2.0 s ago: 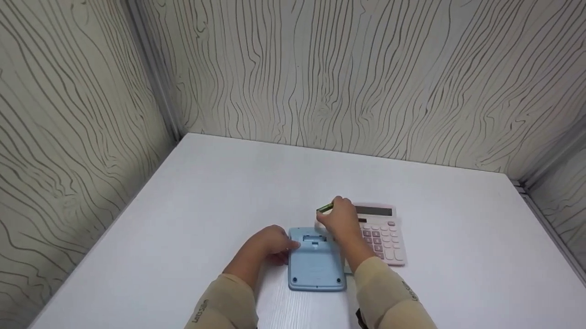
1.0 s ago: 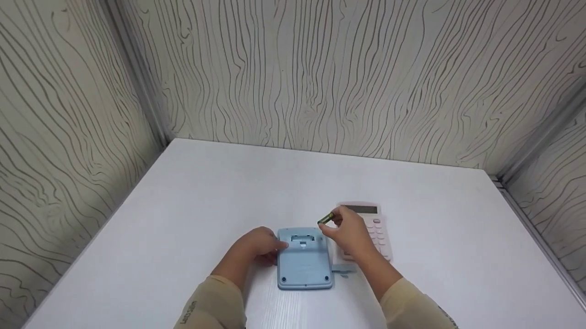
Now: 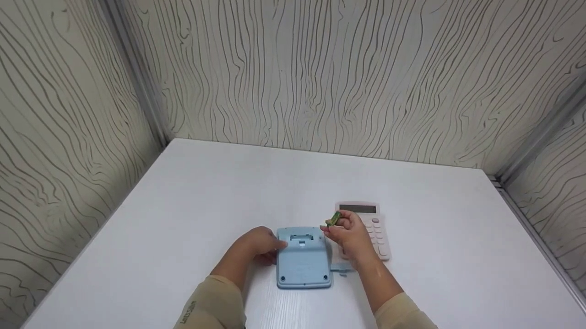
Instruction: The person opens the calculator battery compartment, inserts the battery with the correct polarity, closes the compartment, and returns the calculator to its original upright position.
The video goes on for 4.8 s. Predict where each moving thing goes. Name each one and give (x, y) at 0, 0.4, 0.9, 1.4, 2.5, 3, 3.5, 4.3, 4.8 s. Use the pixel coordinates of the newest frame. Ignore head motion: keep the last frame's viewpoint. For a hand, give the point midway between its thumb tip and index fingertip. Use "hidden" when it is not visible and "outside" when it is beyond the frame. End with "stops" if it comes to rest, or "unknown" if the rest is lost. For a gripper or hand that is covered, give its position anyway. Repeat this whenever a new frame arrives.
green and gold battery: (334, 218) (331, 225) (321, 224) (305, 228) (299, 230) (297, 233) (298, 236) stops
right hand: (339, 227) (337, 227) (325, 226) (309, 231) (305, 236) (302, 241) (302, 244) stops

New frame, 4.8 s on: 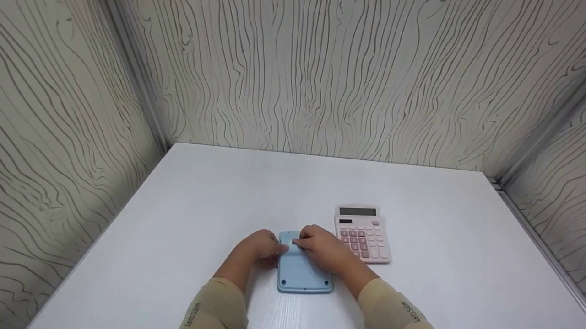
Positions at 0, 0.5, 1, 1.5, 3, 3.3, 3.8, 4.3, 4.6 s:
light blue battery cover: (340, 271) (340, 271) (340, 271) (340, 271) (339, 271) (341, 261) (319, 239) (301, 238) (299, 237)
right hand: (303, 251) (304, 251) (322, 244) (338, 260) (349, 278) (349, 270) (330, 250) (313, 247) (311, 250)

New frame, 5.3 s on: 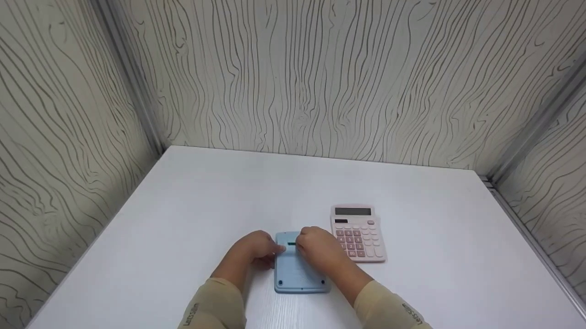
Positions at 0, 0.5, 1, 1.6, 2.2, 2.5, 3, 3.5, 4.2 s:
light blue calculator: (301, 262) (301, 262) (301, 262) (301, 262) (300, 262) (301, 260) (301, 248) (304, 237) (300, 235)
light blue battery cover: (295, 240) (296, 242) (296, 242) (301, 242) (300, 242) (300, 240) (298, 229) (296, 218) hidden
left hand: (287, 258) (287, 258) (287, 258) (287, 258) (287, 258) (287, 258) (287, 245) (292, 229) (299, 226)
right hand: (304, 252) (305, 254) (305, 256) (323, 253) (325, 254) (325, 251) (327, 236) (322, 224) (305, 224)

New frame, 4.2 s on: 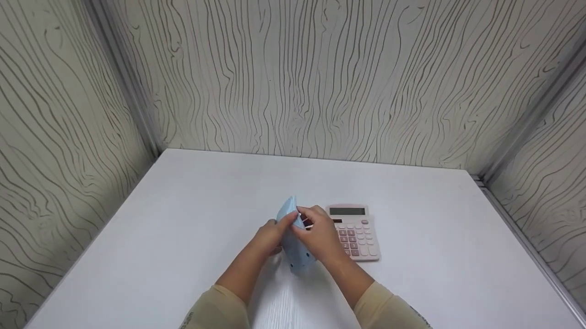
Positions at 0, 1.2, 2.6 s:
light blue calculator: (295, 235) (291, 224) (284, 227)
left hand: (294, 226) (286, 208) (269, 224)
right hand: (299, 224) (313, 237) (308, 243)

